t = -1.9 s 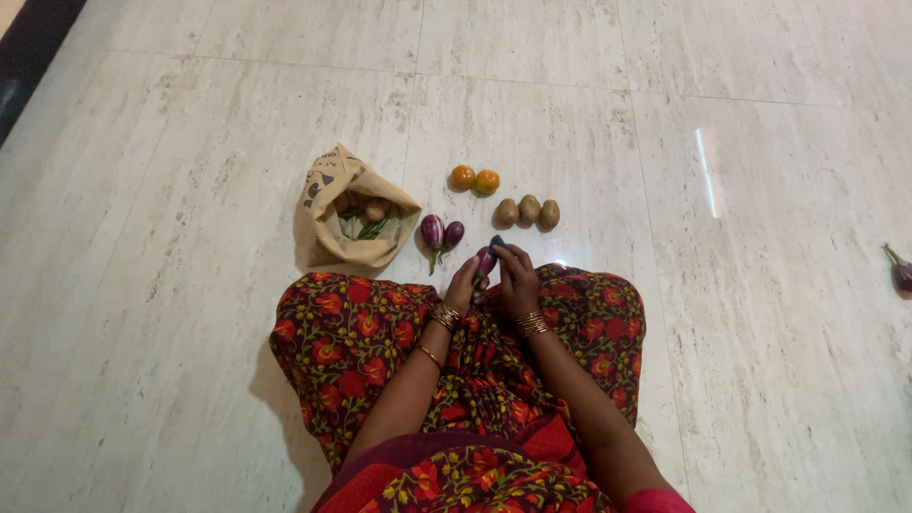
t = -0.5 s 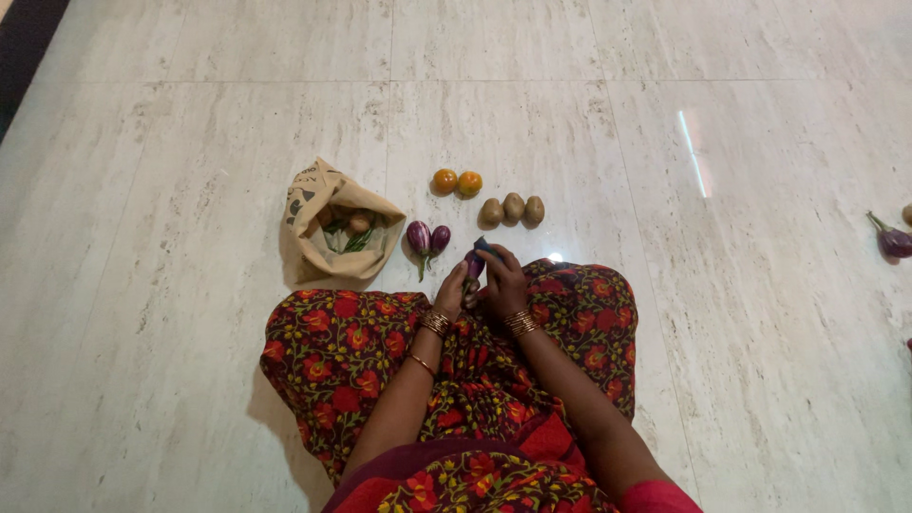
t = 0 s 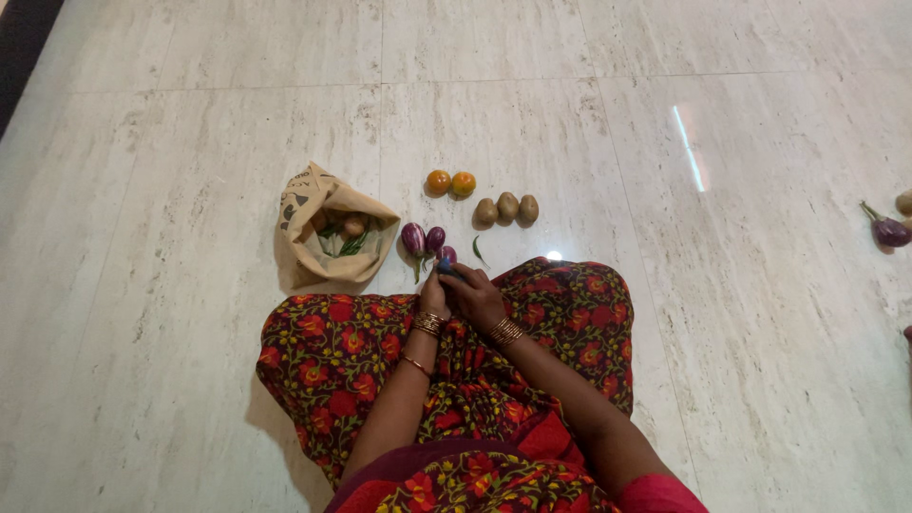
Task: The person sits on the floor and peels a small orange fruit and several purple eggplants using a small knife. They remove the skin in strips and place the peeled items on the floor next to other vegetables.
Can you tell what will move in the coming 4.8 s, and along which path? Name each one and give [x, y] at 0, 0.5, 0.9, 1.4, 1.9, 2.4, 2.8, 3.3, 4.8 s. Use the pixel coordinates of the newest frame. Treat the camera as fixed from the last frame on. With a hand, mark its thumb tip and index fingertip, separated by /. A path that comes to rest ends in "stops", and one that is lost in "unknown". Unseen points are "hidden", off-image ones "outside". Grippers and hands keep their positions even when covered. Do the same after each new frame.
small purple eggplant: [446, 258] [468, 267] [452, 259] [458, 265] [468, 267] [448, 258] [470, 268] [449, 259] [451, 264]
small blue cloth: [446, 266] [474, 247] [458, 264] [465, 251] [474, 250] [447, 270] [478, 251] [448, 269] [449, 274]
left hand: [433, 259]/[454, 260] [457, 263]/[472, 269] [439, 260]/[459, 262] [446, 257]/[464, 267] [456, 261]/[470, 273] [434, 263]/[451, 265] [458, 265]/[472, 272] [433, 261]/[452, 264] [434, 262]/[459, 263]
right hand: [454, 289]/[444, 274] [481, 267]/[473, 253] [467, 280]/[457, 267] [474, 270]/[464, 255] [485, 264]/[477, 253] [456, 293]/[444, 278] [489, 263]/[482, 249] [459, 293]/[447, 279] [459, 298]/[449, 284]

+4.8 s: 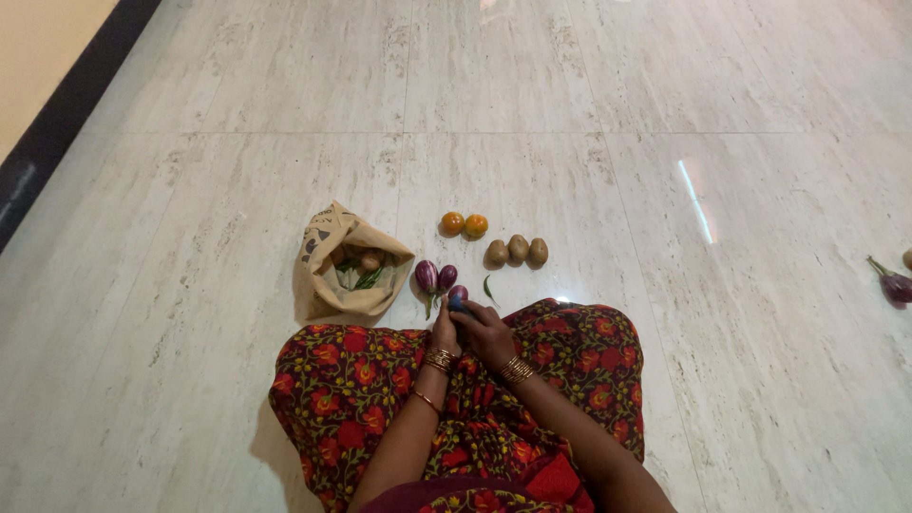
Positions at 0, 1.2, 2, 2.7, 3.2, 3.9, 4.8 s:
small purple eggplant: [457, 296] [480, 305] [478, 304] [465, 300] [462, 294] [471, 302] [470, 299]
small blue cloth: [456, 304] [488, 287] [485, 287] [471, 293] [464, 297] [482, 285] [477, 288]
left hand: [441, 294]/[465, 295] [466, 298]/[480, 315] [465, 296]/[481, 304] [451, 293]/[473, 299] [448, 291]/[469, 298] [457, 294]/[478, 301] [456, 294]/[474, 299]
right hand: [465, 327]/[455, 313] [496, 300]/[491, 287] [495, 300]/[488, 287] [479, 317]/[470, 300] [471, 321]/[465, 303] [486, 306]/[479, 289] [481, 311]/[473, 293]

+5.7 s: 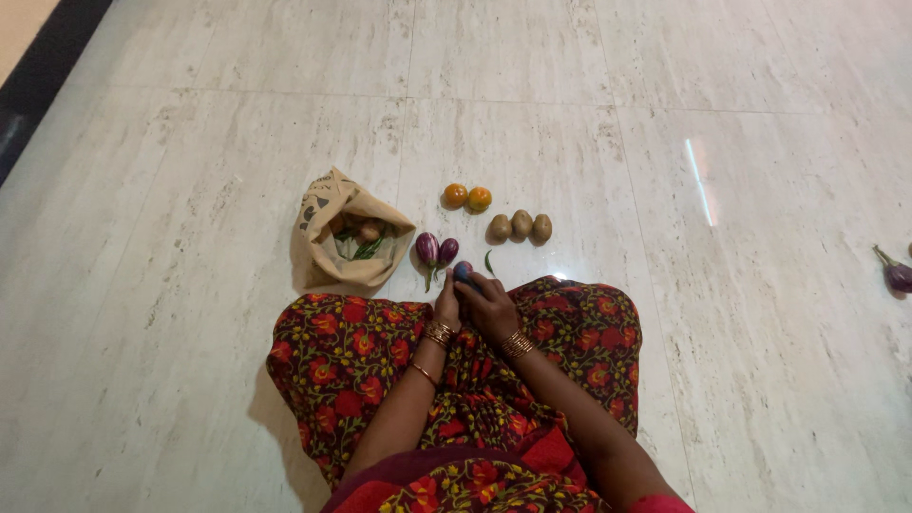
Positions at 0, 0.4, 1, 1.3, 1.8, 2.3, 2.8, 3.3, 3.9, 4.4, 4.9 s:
small purple eggplant: [463, 271] [466, 284] [452, 278] [471, 285] [463, 263] [450, 224] [454, 231] stops
small blue cloth: [462, 276] [472, 270] [447, 285] [475, 266] [519, 264] [542, 255] [534, 252] [531, 256] stops
left hand: [447, 268]/[470, 278] [453, 272]/[470, 296] [434, 278]/[456, 283] [457, 276]/[476, 291] [466, 262]/[461, 256] [453, 233]/[451, 213] [458, 233]/[455, 223] [454, 222]/[450, 216] [379, 237]/[377, 241] [377, 239]/[371, 244] [363, 223]/[366, 230]
right hand: [467, 298]/[459, 282] [481, 286]/[470, 272] [456, 307]/[446, 292] [487, 282]/[479, 267] [527, 271]/[521, 259] [552, 260]/[548, 248] [544, 259]/[538, 247] stops

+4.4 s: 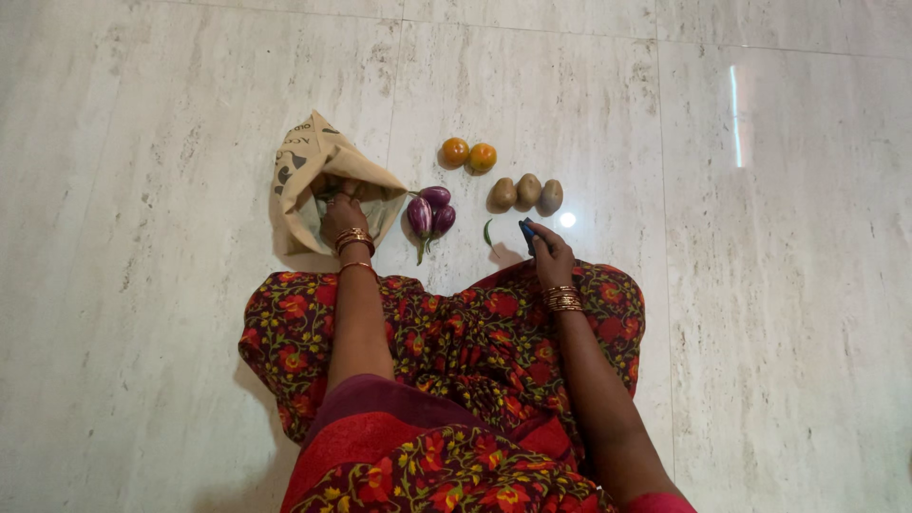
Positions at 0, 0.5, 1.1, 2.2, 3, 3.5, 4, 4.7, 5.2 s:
small blue cloth: [527, 232] [528, 235] [502, 235] [486, 244] [496, 242] [477, 255] [498, 240] [502, 236] [490, 241]
green chili: hidden [328, 180] [459, 209] [486, 249] [493, 247] [487, 239] [486, 239] [481, 237] [485, 247]
left hand: [352, 200]/[347, 205] [335, 182]/[340, 189] [455, 229]/[458, 222] [481, 251]/[488, 247] [484, 257]/[492, 253] [475, 253]/[483, 249] [477, 255]/[482, 250] [473, 249]/[474, 249] [477, 255]/[481, 257]
right hand: [536, 237]/[532, 224] [537, 240]/[533, 226] [511, 251]/[509, 231] [494, 260]/[489, 244] [506, 257]/[501, 241] [483, 277]/[474, 259] [505, 259]/[503, 241] [511, 253]/[511, 236] [499, 258]/[500, 241]

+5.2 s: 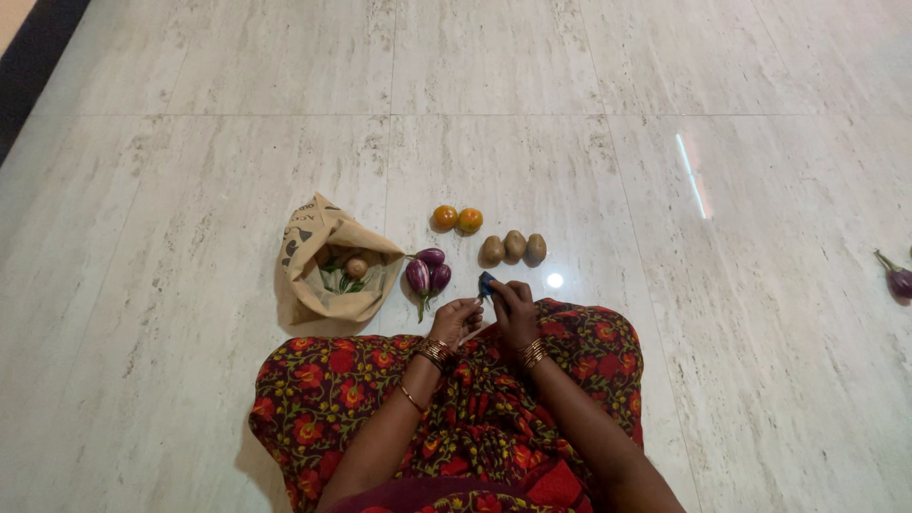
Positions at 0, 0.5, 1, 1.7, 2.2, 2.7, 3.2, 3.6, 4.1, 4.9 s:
small blue cloth: [486, 284] [468, 298] [501, 276] [500, 277] [495, 279] [473, 290] [474, 297] [512, 276] [480, 290] [486, 289]
green chili: [480, 294] [480, 286] [478, 286] [483, 291] [486, 297] [469, 301] [465, 306] [487, 298] [469, 303] [475, 301]
right hand: [495, 298]/[494, 282] [476, 315]/[472, 301] [508, 291]/[508, 277] [507, 292]/[505, 277] [502, 294]/[499, 279] [481, 314]/[477, 295] [483, 313]/[476, 299] [519, 290]/[516, 275] [490, 308]/[483, 292] [493, 303]/[489, 289]

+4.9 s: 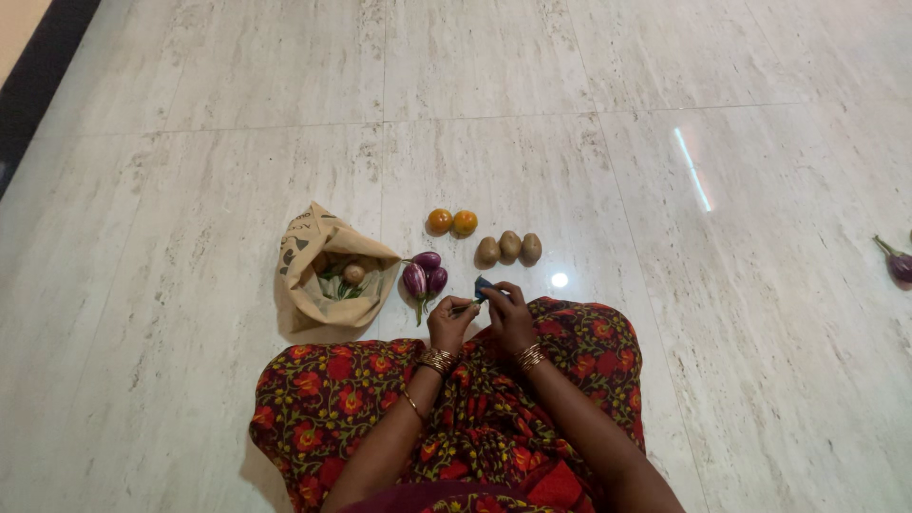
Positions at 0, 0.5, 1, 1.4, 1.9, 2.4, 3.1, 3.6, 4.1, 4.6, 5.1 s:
small blue cloth: [483, 289] [466, 302] [505, 276] [464, 303] [496, 280] [473, 297] [466, 297] [490, 276] [498, 268] [471, 287] [468, 291]
green chili: [473, 302] [477, 298] [481, 295] [478, 292] [488, 300] [483, 293] [476, 284] [476, 293] [482, 287] [480, 279] [475, 281]
left hand: [476, 306]/[472, 304] [472, 307]/[465, 306] [475, 304]/[468, 302] [456, 302]/[460, 302] [476, 309]/[476, 308] [472, 311]/[476, 310] [464, 303]/[469, 301] stops
right hand: [491, 303]/[486, 290] [478, 316]/[471, 303] [513, 289]/[510, 276] [474, 319]/[466, 304] [504, 295]/[502, 281] [483, 313]/[476, 298] [477, 314]/[470, 300] [497, 290]/[494, 277] [504, 281]/[501, 268] [481, 301]/[474, 288] [481, 306]/[472, 296]

